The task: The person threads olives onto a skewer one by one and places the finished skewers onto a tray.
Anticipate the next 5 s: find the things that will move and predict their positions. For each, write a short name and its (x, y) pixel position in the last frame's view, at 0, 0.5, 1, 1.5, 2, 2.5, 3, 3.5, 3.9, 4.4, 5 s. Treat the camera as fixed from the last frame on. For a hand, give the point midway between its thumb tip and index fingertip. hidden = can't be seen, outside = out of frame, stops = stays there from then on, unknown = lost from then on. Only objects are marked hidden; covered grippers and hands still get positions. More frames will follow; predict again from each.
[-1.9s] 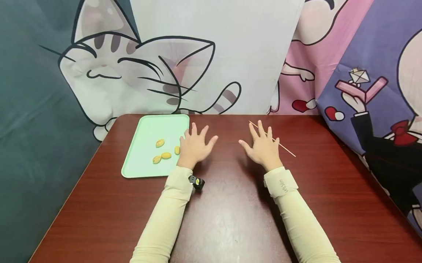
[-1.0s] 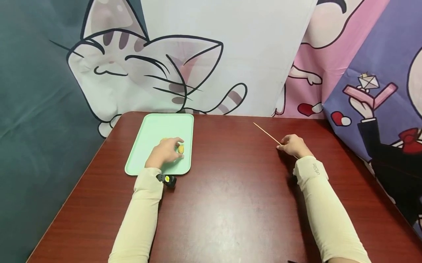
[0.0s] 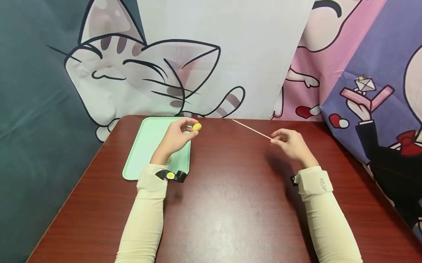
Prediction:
thin wooden skewer: (255, 131) (257, 115) (256, 112) (251, 112) (247, 109) (247, 108) (242, 107) (240, 109) (239, 111) (236, 110) (235, 107)
yellow olive: (196, 127) (208, 110) (207, 106) (208, 108) (208, 107) (207, 106) (206, 106) (205, 109) (207, 112) (208, 111) (205, 107)
left hand: (196, 128) (208, 110) (207, 105) (208, 108) (206, 108) (206, 107) (204, 107) (204, 111) (207, 113) (207, 113) (204, 108)
right hand: (272, 140) (272, 130) (265, 127) (262, 129) (262, 128) (263, 127) (261, 129) (259, 131) (254, 133) (251, 132) (250, 130)

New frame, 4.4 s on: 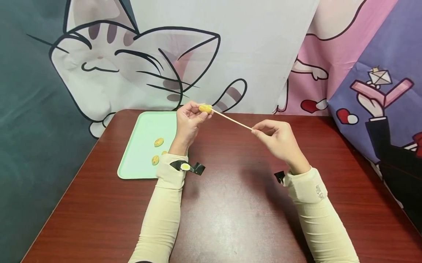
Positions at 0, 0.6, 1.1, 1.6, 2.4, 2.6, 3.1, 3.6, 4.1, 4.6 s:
thin wooden skewer: (231, 119) (229, 116) (234, 122) (253, 119) (246, 125) (241, 124) (237, 126) (239, 127) stops
yellow olive: (205, 108) (202, 104) (204, 111) (178, 106) (195, 109) (198, 110) (201, 112) (201, 113) (195, 110) (198, 110)
left hand: (204, 110) (201, 104) (204, 112) (182, 106) (196, 109) (198, 110) (200, 112) (201, 112) (193, 106) (196, 110)
right hand: (252, 131) (251, 129) (256, 134) (275, 137) (272, 139) (268, 137) (265, 138) (267, 139) (270, 140) (272, 141)

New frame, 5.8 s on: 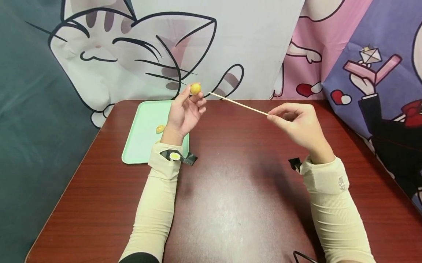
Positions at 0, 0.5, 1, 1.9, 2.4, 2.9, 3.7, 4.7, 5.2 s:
thin wooden skewer: (241, 104) (241, 102) (241, 104) (243, 106) (242, 107) (245, 107) (246, 109) (238, 112) (238, 113)
yellow olive: (195, 88) (199, 90) (204, 91) (206, 95) (204, 94) (205, 95) (207, 98) stops
left hand: (193, 85) (195, 84) (202, 88) (205, 94) (202, 92) (203, 96) stops
right hand: (269, 115) (269, 114) (269, 114) (272, 116) (271, 117) (273, 117) (274, 119) (264, 125) (261, 125)

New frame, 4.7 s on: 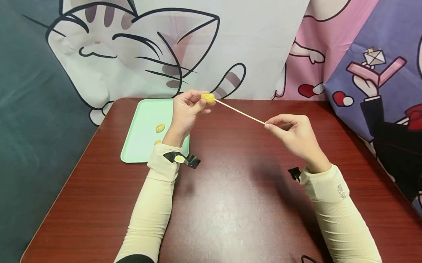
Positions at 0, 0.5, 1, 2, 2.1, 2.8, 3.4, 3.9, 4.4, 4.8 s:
thin wooden skewer: (241, 113) (241, 113) (243, 109) (245, 114) (245, 115) (244, 116) (249, 108) (245, 111) stops
yellow olive: (208, 98) (210, 99) (211, 94) (210, 101) (211, 102) (211, 103) (195, 87) (204, 91) (207, 94) (209, 95)
left hand: (206, 96) (207, 97) (212, 93) (213, 101) (213, 102) (212, 100) (194, 84) (201, 91) (205, 93) (207, 94)
right hand: (267, 126) (264, 126) (267, 123) (271, 126) (271, 126) (268, 127) (278, 122) (276, 124) stops

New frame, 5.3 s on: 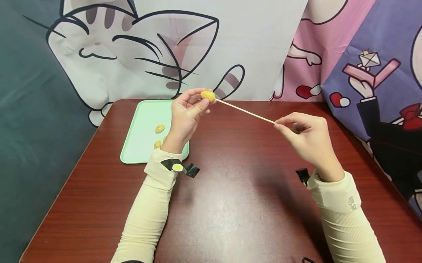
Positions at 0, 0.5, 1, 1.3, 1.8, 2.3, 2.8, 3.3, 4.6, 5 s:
thin wooden skewer: (247, 112) (244, 116) (240, 116) (247, 112) (241, 112) (242, 112) (244, 113) (245, 114) (236, 117) (234, 117)
yellow olive: (208, 96) (209, 101) (205, 98) (194, 92) (199, 92) (203, 94) (204, 96) (206, 96) (206, 101) (204, 101)
left hand: (206, 95) (208, 100) (202, 97) (191, 90) (196, 91) (201, 93) (203, 95) (204, 93) (205, 102) (204, 103)
right hand: (277, 125) (271, 128) (267, 128) (274, 126) (270, 126) (270, 124) (273, 126) (272, 128) (260, 130) (258, 130)

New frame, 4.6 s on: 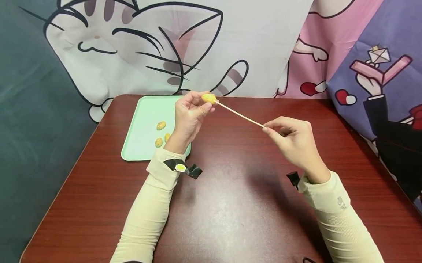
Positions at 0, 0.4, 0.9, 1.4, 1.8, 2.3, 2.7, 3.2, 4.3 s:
thin wooden skewer: (240, 115) (238, 115) (235, 112) (231, 110) (229, 110) (226, 108) (220, 105) (214, 97) (229, 118)
yellow olive: (209, 98) (207, 98) (217, 103) (219, 105) (220, 105) (221, 105) (221, 105) (221, 101) (242, 124)
left hand: (208, 100) (207, 100) (217, 106) (219, 108) (220, 108) (221, 108) (222, 107) (221, 105) (167, 113)
right hand: (265, 129) (262, 128) (261, 127) (258, 125) (256, 124) (252, 122) (246, 118) (241, 112) (253, 129)

